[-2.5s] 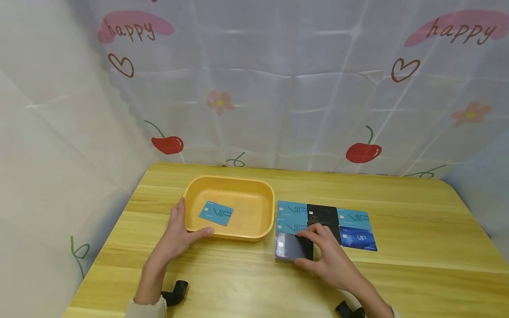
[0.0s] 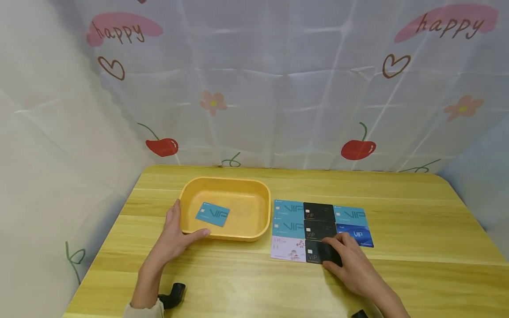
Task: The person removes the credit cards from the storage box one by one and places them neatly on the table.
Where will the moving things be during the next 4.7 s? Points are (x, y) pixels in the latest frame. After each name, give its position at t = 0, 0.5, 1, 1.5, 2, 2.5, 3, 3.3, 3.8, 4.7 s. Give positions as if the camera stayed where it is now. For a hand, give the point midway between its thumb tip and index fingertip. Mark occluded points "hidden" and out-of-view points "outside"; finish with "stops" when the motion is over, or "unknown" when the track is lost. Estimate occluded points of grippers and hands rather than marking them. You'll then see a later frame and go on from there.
right hand: (323, 251) (316, 248) (299, 242) (267, 238) (242, 229) (225, 219) (216, 211) (209, 207) (207, 209) (212, 219)

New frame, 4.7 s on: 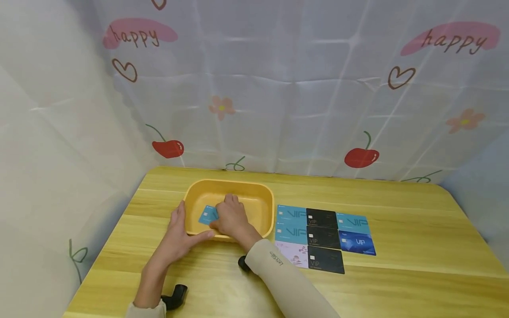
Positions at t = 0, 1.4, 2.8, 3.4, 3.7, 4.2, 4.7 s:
light blue VIP card: (215, 217) (217, 212) (211, 211) (218, 212) (227, 214) (244, 226) (266, 241)
right hand: (216, 221) (217, 216) (213, 211) (220, 213) (230, 215) (244, 227) (267, 241)

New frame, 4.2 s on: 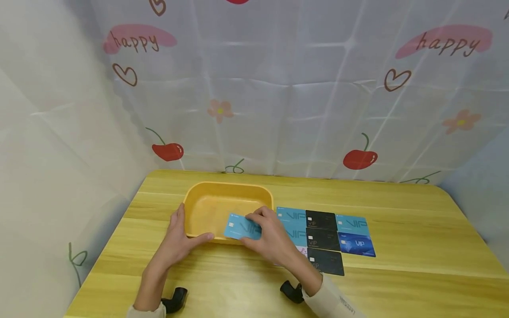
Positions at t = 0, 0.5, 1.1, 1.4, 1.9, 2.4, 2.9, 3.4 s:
light blue VIP card: (243, 228) (266, 242) (287, 252) (306, 256) (335, 261) (353, 268) (364, 272) hidden
right hand: (244, 228) (266, 243) (286, 251) (304, 255) (332, 261) (350, 269) (361, 273) unknown

